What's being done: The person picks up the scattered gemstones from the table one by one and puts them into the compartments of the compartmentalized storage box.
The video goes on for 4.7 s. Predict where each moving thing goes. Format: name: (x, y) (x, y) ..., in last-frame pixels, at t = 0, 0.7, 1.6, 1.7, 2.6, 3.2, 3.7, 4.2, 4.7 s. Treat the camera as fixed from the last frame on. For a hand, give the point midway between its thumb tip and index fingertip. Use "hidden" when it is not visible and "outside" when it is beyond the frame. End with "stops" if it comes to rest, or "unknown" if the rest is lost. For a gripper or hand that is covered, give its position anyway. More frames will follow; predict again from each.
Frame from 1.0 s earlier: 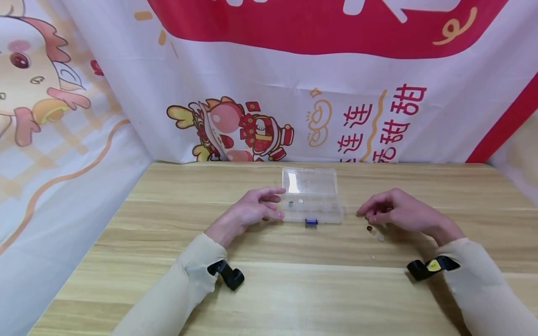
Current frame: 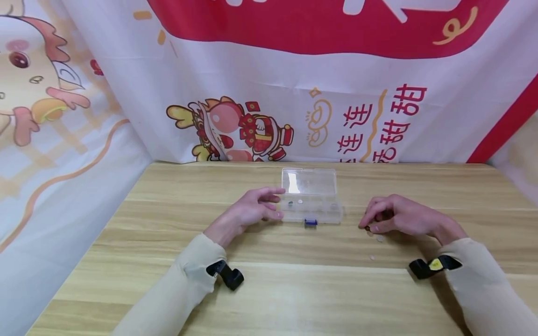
dark red gemstone: (367, 228) (363, 216) (351, 203) (349, 204) (337, 210) (337, 211) (337, 211) (336, 218) (336, 218)
right hand: (359, 227) (357, 217) (346, 204) (344, 204) (334, 211) (334, 212) (333, 212) (334, 212) (356, 217)

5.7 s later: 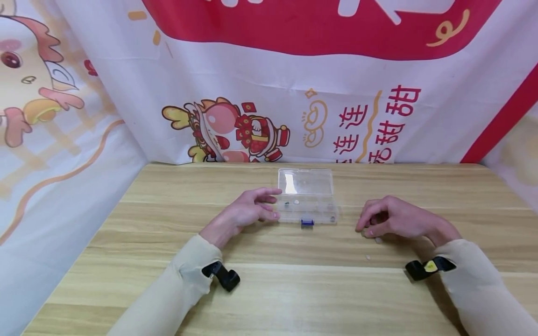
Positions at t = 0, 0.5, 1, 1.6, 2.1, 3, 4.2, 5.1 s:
pale translucent gemstone: (364, 232) (353, 217) (336, 211) (320, 211) (315, 211) hidden hidden hidden
right hand: (355, 231) (349, 217) (332, 212) (317, 212) (311, 211) (311, 214) (369, 228) (371, 241)

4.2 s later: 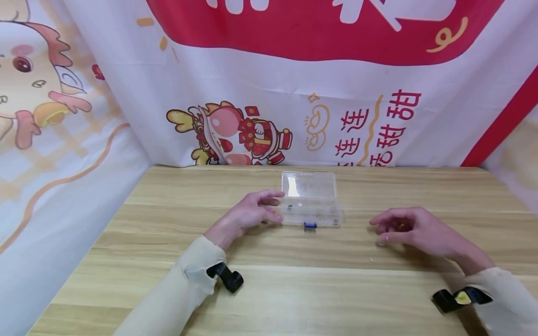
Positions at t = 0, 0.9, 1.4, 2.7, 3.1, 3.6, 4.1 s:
clear grayish gemstone: (380, 244) (380, 244) (379, 242) (373, 225) (359, 212) (328, 209) (307, 208)
right hand: (371, 230) (373, 243) (373, 242) (369, 225) (355, 214) (325, 210) (304, 209)

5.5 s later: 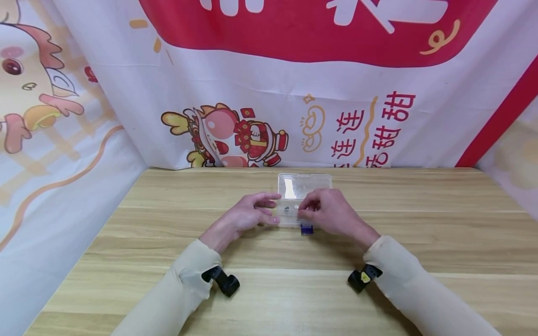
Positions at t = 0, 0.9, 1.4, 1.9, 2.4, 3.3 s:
tiny white gemstone: (368, 260) (368, 260) (368, 260) (368, 260) (363, 256) (301, 213)
right hand: (295, 213) (349, 225) (362, 261) (361, 260) (359, 253) (299, 216)

